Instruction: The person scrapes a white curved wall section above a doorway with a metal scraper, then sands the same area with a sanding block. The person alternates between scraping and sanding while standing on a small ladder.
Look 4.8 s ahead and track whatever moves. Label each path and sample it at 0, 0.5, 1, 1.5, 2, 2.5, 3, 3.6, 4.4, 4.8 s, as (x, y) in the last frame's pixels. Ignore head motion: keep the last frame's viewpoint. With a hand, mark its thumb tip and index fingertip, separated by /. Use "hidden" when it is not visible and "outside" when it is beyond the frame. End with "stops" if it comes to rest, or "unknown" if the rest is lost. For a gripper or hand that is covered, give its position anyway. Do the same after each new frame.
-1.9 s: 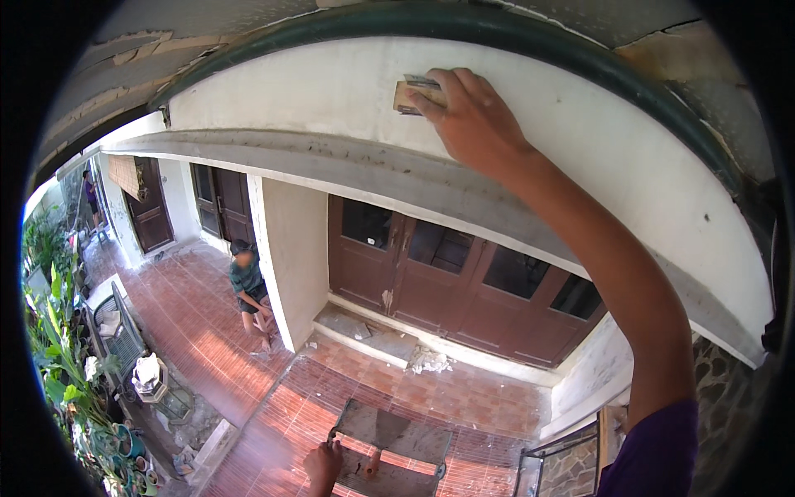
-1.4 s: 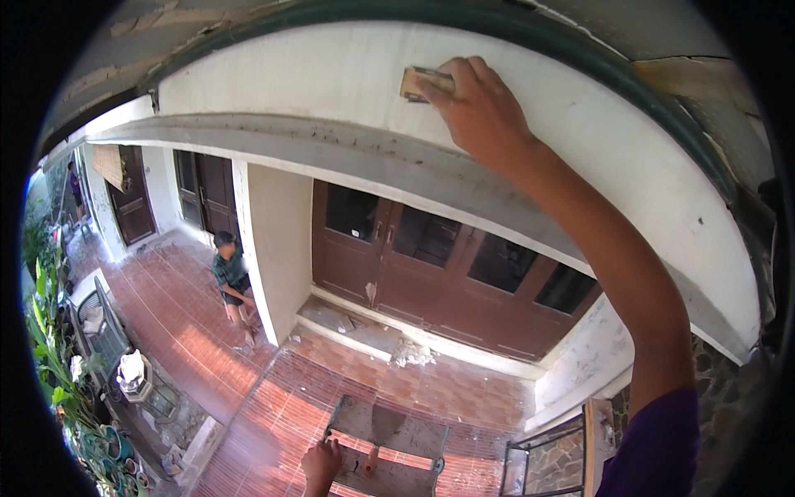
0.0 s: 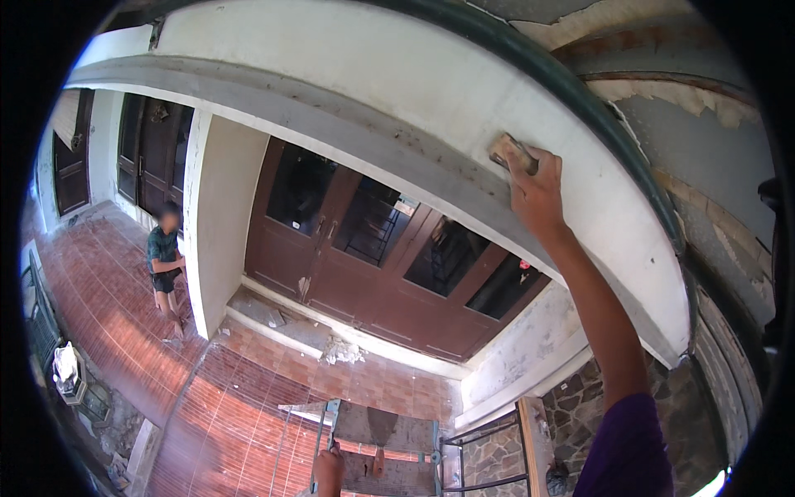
wooden sanding block: (514, 155) (508, 134) (497, 120) (496, 116) (496, 117) (476, 113) (502, 155) (508, 135) (504, 131) (478, 126)
metal scraper with wooden handle: (381, 439) (381, 439) (381, 439) (381, 437) (380, 435) (338, 417) (337, 411) (174, 479) (319, 444) (316, 446)
left hand: (334, 445)/(330, 459) (334, 444)/(330, 459) (335, 444)/(329, 458) (383, 445)/(365, 421) (387, 451)/(377, 438) (362, 434)/(350, 437) (352, 429)/(332, 436) (218, 478)/outside (340, 456)/(329, 462) (335, 455)/(329, 462)
right hand: (508, 160)/(495, 136) (512, 157)/(500, 130) (498, 140)/(488, 112) (498, 136)/(487, 108) (499, 138)/(488, 107) (491, 142)/(473, 114) (503, 170)/(495, 142) (510, 160)/(502, 131) (507, 153)/(494, 124) (489, 156)/(474, 130)

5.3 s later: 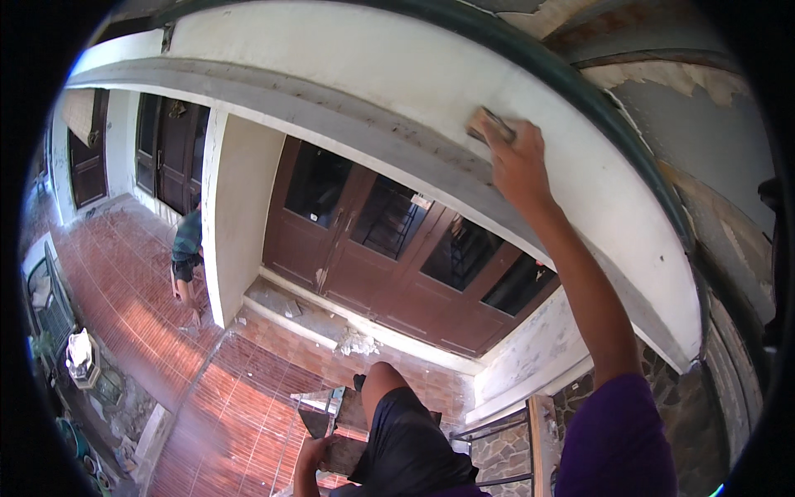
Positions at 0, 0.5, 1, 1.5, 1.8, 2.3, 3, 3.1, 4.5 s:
wooden sanding block: (491, 128) (513, 132) (509, 96) (505, 109) (496, 88) (503, 116) (480, 105) (486, 115) (456, 93)
metal scraper with wooden handle: (317, 431) (312, 431) (331, 432) stops
left hand: (335, 437)/(326, 449) (333, 439)/(324, 449) (344, 440)/(339, 441) (344, 434)/(362, 438) (351, 438)/(366, 445) stops
right hand: (499, 148)/(482, 121) (508, 139)/(496, 111) (514, 133)/(503, 106) (508, 129)/(496, 103) (504, 124)/(491, 96) (503, 127)/(486, 99) (482, 117)/(464, 87) (483, 121)/(468, 92) (475, 131)/(458, 101)

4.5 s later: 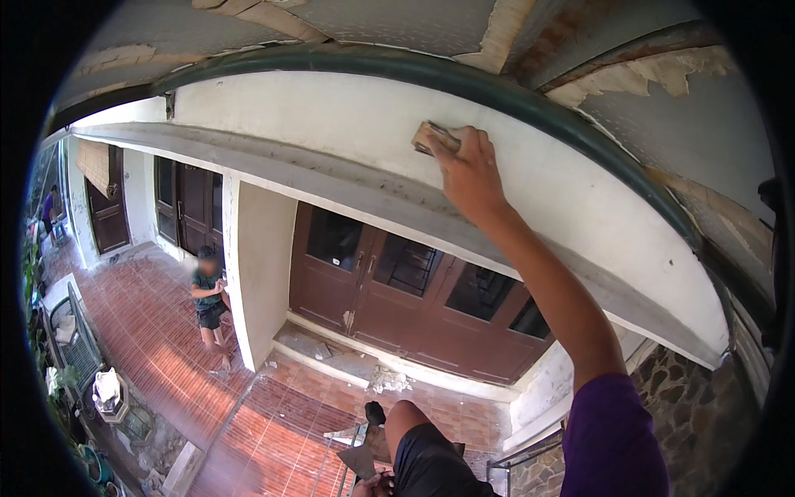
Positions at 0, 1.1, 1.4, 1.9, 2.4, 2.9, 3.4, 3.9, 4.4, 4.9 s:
wooden sanding block: (436, 140) (431, 146) (444, 158) (416, 156) (379, 151) (355, 139) (379, 147) (402, 153) (383, 152) (402, 145)
metal scraper with wooden handle: (361, 467) (367, 468) (366, 466) (369, 468) (373, 469) (378, 468) (376, 469) stops
right hand: (459, 174)/(439, 147) (446, 175)/(427, 151) (448, 171)/(426, 149) (422, 174)/(401, 153) (383, 167)/(364, 146) (372, 156)/(351, 139) (387, 159)/(363, 142) (410, 166)/(384, 148) (393, 166)/(368, 146) (413, 159)/(389, 146)

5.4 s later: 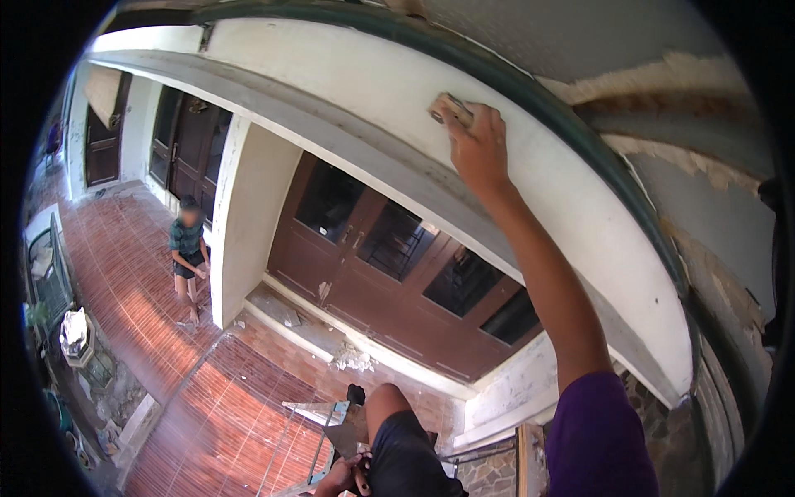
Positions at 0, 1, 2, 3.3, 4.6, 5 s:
wooden sanding block: (452, 112) (536, 191) (358, 391) (350, 409) (495, 180) (533, 156)
metal scraper with wooden handle: (345, 446) (346, 446) (324, 391) (316, 416) (375, 449) (375, 449)
left hand: (359, 455)/(367, 455) (360, 456)/(367, 458) (350, 402)/(328, 375) (328, 415)/(326, 411) (371, 470)/(362, 457) (258, 431)/(252, 409)
right hand: (459, 134)/(445, 113) (529, 200)/(531, 172) (353, 400)/(345, 384) (359, 414)/(350, 402) (510, 182)/(498, 165) (516, 177)/(508, 157)

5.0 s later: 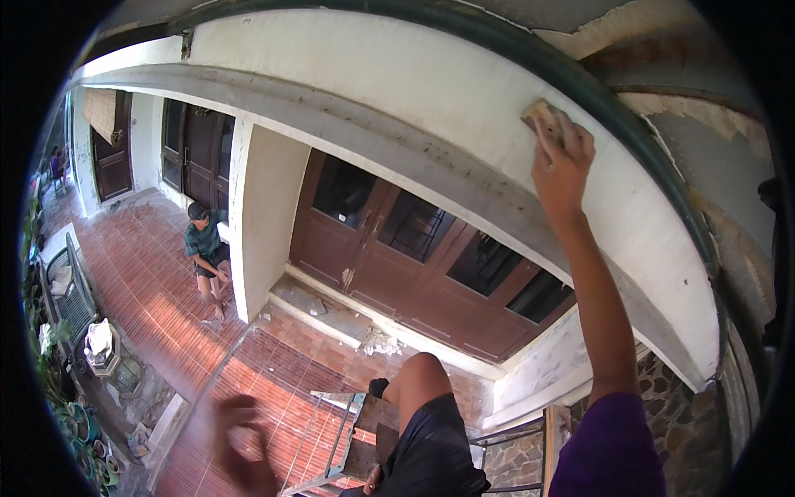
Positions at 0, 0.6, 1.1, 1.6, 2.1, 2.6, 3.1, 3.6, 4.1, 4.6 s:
wooden sanding block: (544, 123) (527, 131) (519, 139) (531, 130) (561, 125) (559, 137) (542, 150) (543, 205) (441, 395) (409, 416)
metal scraper with wooden handle: (384, 452) (384, 452) (384, 452) (384, 452) (384, 452) (384, 452) (384, 452) (384, 452) (386, 445) (404, 403)
left hand: (259, 436)/(251, 414) (76, 306)/(93, 248) (79, 297)/(97, 224) (68, 287)/(90, 200) (74, 323)/(98, 211) (393, 463)/(392, 445) (391, 468)/(384, 450) (388, 480)/(387, 451) (377, 486)/(369, 458) (377, 447)/(372, 423)
right hand: (528, 148)/(516, 126) (534, 144)/(525, 122) (535, 144)/(522, 123) (531, 149)/(522, 125) (550, 145)/(546, 119) (547, 156)/(540, 134) (543, 169)/(535, 146) (534, 222)/(542, 197) (438, 398)/(444, 380) (411, 408)/(406, 393)

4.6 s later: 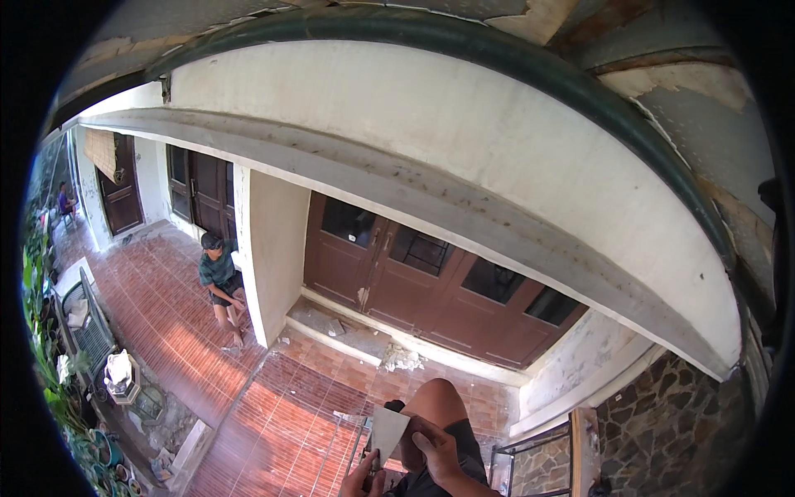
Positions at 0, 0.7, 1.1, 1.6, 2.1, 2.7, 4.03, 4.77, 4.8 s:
wooden sanding block: (414, 441) (405, 403) (420, 393) (557, 200) (503, 104) (495, 166) (504, 140) (510, 139) (514, 135)
metal scraper with wooden handle: (384, 441) (366, 464) (369, 485) (357, 475) (351, 462) (357, 472) (350, 479) stops
left hand: (380, 472)/(375, 449) (373, 485)/(372, 465) (376, 492)/(377, 473) (372, 464)/(369, 458) (375, 465)/(368, 459) (388, 477)/(387, 471) (391, 473)/(389, 465) (386, 476)/(385, 472) (386, 476)/(385, 472)
right hand: (415, 433)/(411, 418) (411, 402)/(402, 397) (429, 389)/(423, 380) (549, 217)/(556, 191) (497, 140)/(481, 118) (518, 164)/(501, 145) (514, 145)/(498, 127) (511, 163)/(495, 145) (508, 167)/(491, 152)

